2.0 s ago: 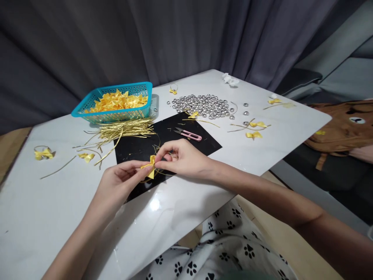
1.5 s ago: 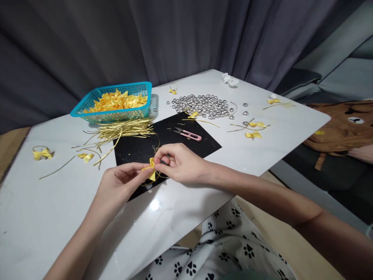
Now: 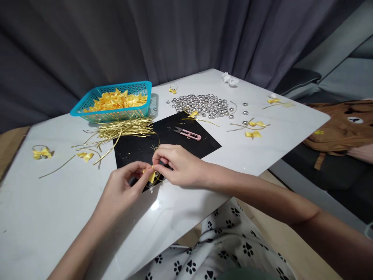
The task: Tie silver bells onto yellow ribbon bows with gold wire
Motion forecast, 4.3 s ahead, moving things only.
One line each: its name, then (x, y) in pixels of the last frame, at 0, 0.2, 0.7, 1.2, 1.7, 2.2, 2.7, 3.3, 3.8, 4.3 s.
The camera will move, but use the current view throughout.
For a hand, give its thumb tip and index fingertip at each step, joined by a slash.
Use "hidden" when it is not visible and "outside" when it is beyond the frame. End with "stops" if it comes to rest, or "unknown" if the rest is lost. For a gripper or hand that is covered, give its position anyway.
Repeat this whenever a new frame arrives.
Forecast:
yellow ribbon bow with silver bell: (152, 176) (152, 168) (147, 163) stops
left hand: (156, 171)/(154, 173) (153, 168)/(150, 171) (146, 163)/(143, 165) (145, 164)/(143, 166) (146, 164)/(143, 166) stops
right hand: (157, 166)/(157, 170) (157, 155)/(151, 160) (160, 154)/(154, 147) (161, 164)/(162, 168) (160, 165)/(158, 172) (160, 163)/(157, 172) (158, 165)/(157, 174) (155, 166)/(152, 172) (157, 167)/(157, 174) (157, 167)/(156, 173)

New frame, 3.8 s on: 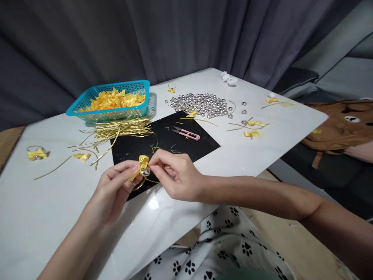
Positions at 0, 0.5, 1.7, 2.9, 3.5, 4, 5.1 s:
yellow ribbon bow with silver bell: (143, 165) (142, 165) (139, 169) (132, 178) (140, 170) (145, 168) (146, 173)
thin gold wire: (150, 180) (150, 180) (146, 186) (131, 195) (152, 181) (148, 182) (153, 178)
left hand: (146, 167)/(143, 170) (144, 168)/(141, 169) (141, 169)/(137, 175) unknown
right hand: (155, 168)/(155, 175) (155, 168)/(154, 174) (151, 168)/(144, 172) (151, 176)/(136, 180) (155, 167)/(152, 170) (156, 166)/(153, 171) (142, 159)/(144, 165)

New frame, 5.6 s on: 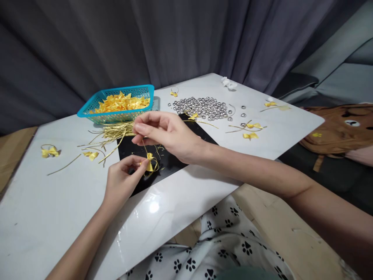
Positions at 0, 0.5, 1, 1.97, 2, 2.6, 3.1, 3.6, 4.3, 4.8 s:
thin gold wire: (146, 149) (152, 143) (160, 139) (159, 155) (159, 163) (157, 163) (156, 155) (155, 160) (157, 158) (160, 165)
left hand: (148, 162)/(147, 164) (148, 161)/(146, 164) (148, 161)/(147, 164) (149, 160)/(147, 161) (149, 159)/(147, 161) (146, 158)/(144, 155) (148, 158)/(144, 156) (147, 158)/(145, 160) (153, 158)/(148, 162) (152, 167)/(149, 170)
right hand: (132, 126)/(133, 130) (148, 99)/(151, 106) (162, 101)/(158, 104) (140, 130)/(148, 138) (142, 138)/(148, 145) (155, 157)/(156, 159) (160, 153)/(161, 156) (154, 160)/(156, 163) (157, 155)/(158, 159) (158, 157)/(160, 160)

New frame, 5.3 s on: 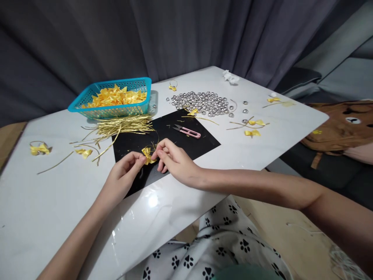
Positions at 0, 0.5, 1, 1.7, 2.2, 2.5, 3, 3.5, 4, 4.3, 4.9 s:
thin gold wire: (154, 156) (153, 157) (154, 156) (153, 153) (167, 131) (169, 127) (152, 154) (152, 156) (148, 157) (150, 154) (151, 154)
left hand: (148, 157)/(146, 164) (152, 158)/(149, 163) (152, 162)/(149, 164) (141, 157)/(140, 158) (137, 158)/(138, 161) (139, 158)/(140, 161) (140, 158)/(139, 159) (149, 161)/(142, 159) (145, 159)/(140, 159) (148, 157)/(144, 156) (149, 160)/(143, 156)
right hand: (157, 151)/(158, 154) (153, 153)/(155, 155) (151, 154)/(153, 156) (155, 144)/(157, 145) (195, 87)/(192, 90) (203, 73)/(198, 77) (146, 160)/(150, 159) (147, 156)/(150, 159) (143, 163)/(145, 165) (146, 155)/(148, 159) (144, 161)/(148, 162)

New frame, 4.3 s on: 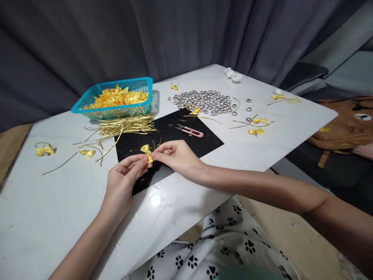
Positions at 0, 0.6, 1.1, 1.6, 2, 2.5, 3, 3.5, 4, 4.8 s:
yellow ribbon bow with silver bell: (147, 153) (148, 153) (149, 160) (154, 163) (148, 166) (151, 163) (149, 163) (147, 162) (147, 162) (151, 153)
thin gold wire: (153, 154) (154, 154) (154, 158) (157, 160) (150, 165) (153, 162) (151, 160) (150, 156) (150, 159) (165, 165)
left hand: (151, 157)/(147, 156) (152, 160)/(146, 157) (147, 157)/(144, 158) (151, 168)/(152, 164) (151, 169)/(151, 168) (151, 170)/(153, 169) (149, 169)/(149, 164) (147, 167)/(144, 164) (146, 166)/(142, 166) (143, 156)/(135, 154)
right hand: (149, 156)/(151, 159) (147, 161)/(151, 162) (154, 164)/(158, 166) (159, 162)/(163, 164) (151, 163)/(160, 165) (158, 165)/(157, 167) (155, 164)/(156, 167) (152, 164)/(153, 166) (151, 166)/(153, 167) (150, 156)/(155, 157)

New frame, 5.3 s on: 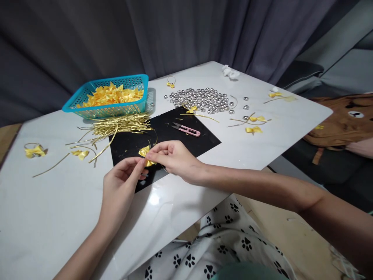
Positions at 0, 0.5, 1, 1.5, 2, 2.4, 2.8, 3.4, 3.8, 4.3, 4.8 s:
thin gold wire: (151, 156) (149, 156) (149, 154) (150, 153) (150, 154) (149, 154) (148, 155) (148, 156) (150, 155) (158, 163) (150, 155)
left hand: (148, 160)/(145, 161) (144, 159)/(141, 161) (145, 160)/(143, 158) (148, 161)/(146, 162) (142, 158)/(141, 155) (146, 162)/(135, 162) (145, 164)/(140, 165) (148, 163)/(145, 162) stops
right hand: (139, 158)/(148, 160) (145, 160)/(149, 162) (143, 160)/(148, 161) (147, 157)/(152, 161) (146, 158)/(150, 161) (145, 159)/(149, 162) (145, 167)/(149, 165) (145, 161)/(151, 163) (145, 160)/(150, 162) (142, 156)/(150, 163) (140, 165)/(151, 164)

